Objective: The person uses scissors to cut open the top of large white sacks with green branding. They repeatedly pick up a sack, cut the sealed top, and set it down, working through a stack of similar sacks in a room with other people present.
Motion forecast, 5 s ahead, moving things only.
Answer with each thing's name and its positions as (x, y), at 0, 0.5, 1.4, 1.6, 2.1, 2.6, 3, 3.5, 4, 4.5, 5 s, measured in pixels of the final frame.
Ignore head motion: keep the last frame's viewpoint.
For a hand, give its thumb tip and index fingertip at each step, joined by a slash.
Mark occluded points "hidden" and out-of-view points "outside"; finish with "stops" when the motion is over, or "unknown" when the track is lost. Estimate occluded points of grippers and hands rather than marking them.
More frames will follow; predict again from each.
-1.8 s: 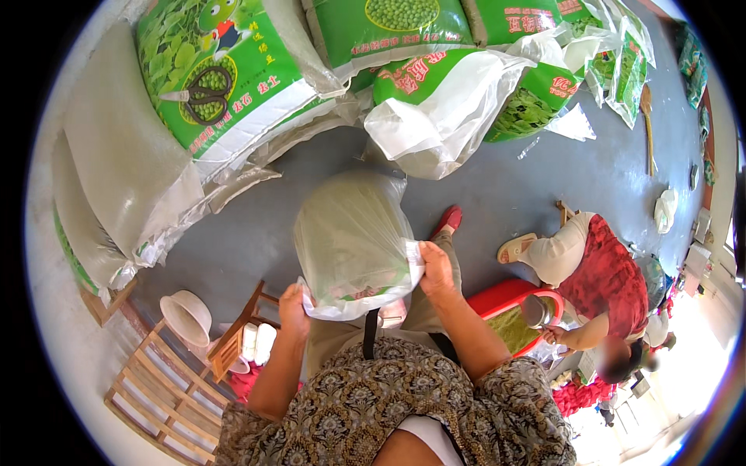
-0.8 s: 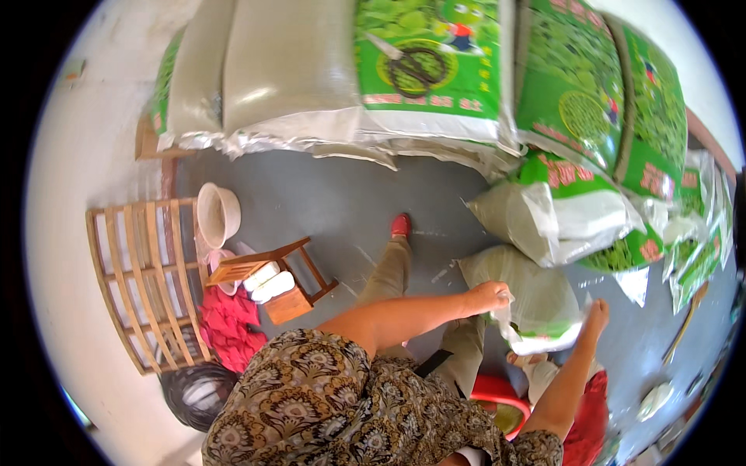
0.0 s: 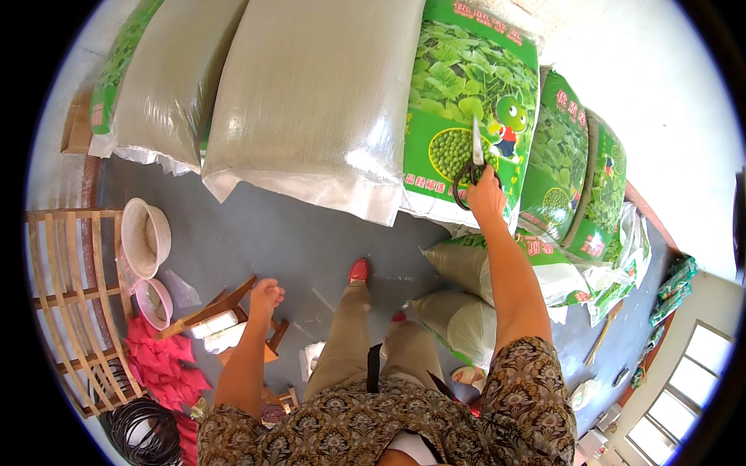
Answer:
black-handled scissors: (477, 167) (560, 174) (562, 202) stops
woven bean sack with plain back and green front: (315, 99) (315, 99) (315, 99) (315, 99) (315, 99) (315, 99) (318, 100) (307, 112) (327, 145) (332, 254) (362, 323)
green sack with bean and cartoon picture: (470, 116) (470, 116) (472, 139) (472, 136) (467, 132) (466, 122) (448, 190) stops
left hand: (277, 288)/(279, 283) (307, 275)/(307, 267) (369, 211)/(373, 209) (353, 201)/(357, 201) (361, 236)/(362, 236) (307, 211)/(303, 201) (235, 154)/(210, 148) (229, 149)/(223, 144) (265, 253)/(258, 247) (271, 349)/(272, 340) (316, 359)/(318, 356)
right hand: (481, 184)/(491, 170) (562, 187)/(569, 182) (519, 206)/(503, 205) (512, 213)/(500, 211) (512, 215)/(498, 218) (507, 211)/(512, 211) (390, 172)/(403, 171) (398, 148)/(396, 152) (419, 244)/(419, 237) (413, 343)/(410, 336) (398, 370)/(398, 367)

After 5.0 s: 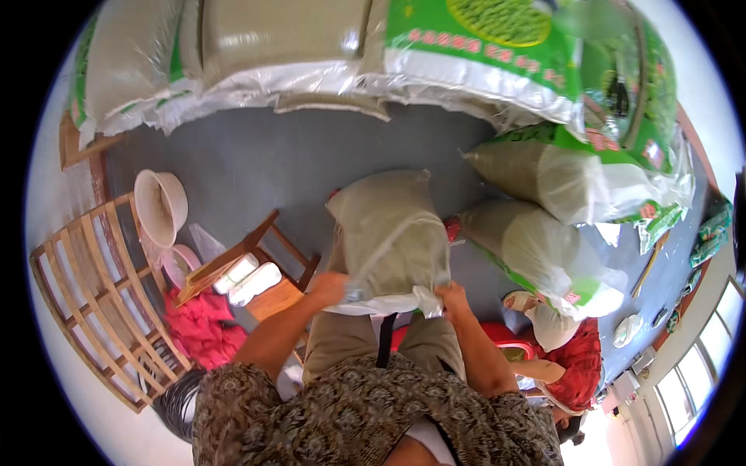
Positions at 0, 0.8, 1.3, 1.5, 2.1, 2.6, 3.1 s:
woven bean sack with plain back and green front: (390, 242) (430, 194) (456, 142) (453, 136) (454, 135) (440, 160) (427, 188)
left hand: (338, 295)/(342, 291) (353, 157)/(349, 158) (389, 113)/(386, 114) (369, 98)/(365, 85) (401, 88)/(406, 84) (356, 139)/(364, 156) (345, 185)/(353, 197)
right hand: (439, 299)/(439, 295) (503, 216)/(499, 214) (532, 149)/(529, 150) (542, 170)/(553, 163) (535, 120)/(535, 112) (512, 182)/(505, 181) (504, 231)/(496, 232)

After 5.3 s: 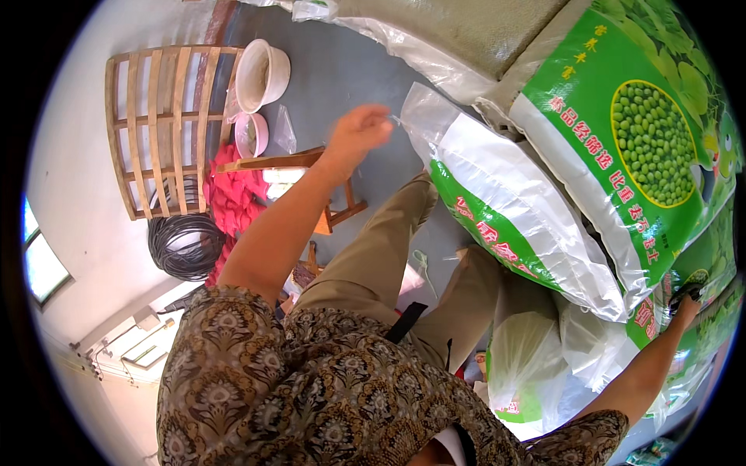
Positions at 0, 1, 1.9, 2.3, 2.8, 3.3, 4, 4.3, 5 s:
black-handled scissors: (688, 292) (440, 255) (454, 197) (446, 182) (448, 182) (632, 60) (648, 66) (653, 61) (653, 61)
woven bean sack with plain back and green front: (513, 216) (513, 216) (513, 216) (513, 216) (513, 216) (513, 216) (519, 208) (503, 201) (505, 211)
left hand: (386, 125)/(388, 114) (392, 114)/(394, 117) (380, 126)/(381, 126) (380, 127)/(379, 128) (379, 126)/(381, 127) (353, 135)/(359, 133) (416, 143)/(425, 143) (404, 163)/(409, 161) (409, 182)/(407, 170)
right hand: (688, 293)/(694, 299) (427, 280)/(429, 252) (440, 220)/(447, 206) (434, 201)/(439, 188) (437, 199)/(440, 188) (613, 59)/(623, 78) (634, 28)/(638, 19) (436, 136)/(438, 132) (422, 146)/(423, 142)

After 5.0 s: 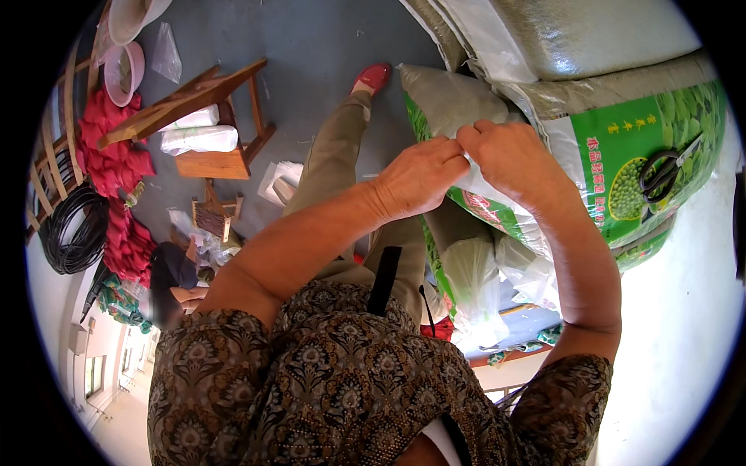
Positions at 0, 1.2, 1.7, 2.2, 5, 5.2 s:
thin white stitching string: hidden (501, 138) (470, 139) (508, 141) (536, 430) (506, 458)
left hand: (448, 178)/(457, 172) (436, 169)/(449, 158) (434, 170)/(449, 162) (430, 167)/(441, 166) outside (525, 460)/(536, 453)
right hand: (481, 152)/(480, 144) (518, 111)/(521, 113) (481, 139)/(475, 135) (528, 135)/(523, 137) unknown

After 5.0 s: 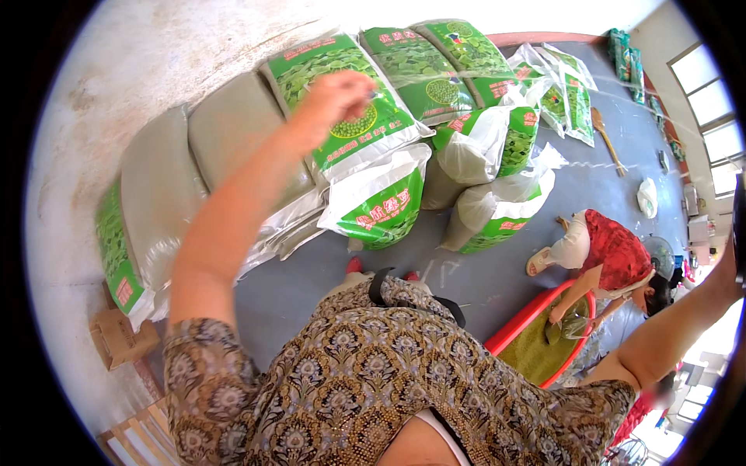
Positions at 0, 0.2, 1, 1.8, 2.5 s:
thin white stitching string: (559, 93) (570, 119) (432, 173) (503, 81) hidden
left hand: (362, 86)/(372, 88) (474, 121)/(481, 108) (411, 239)/(412, 240) outside (337, 206)/(345, 202)

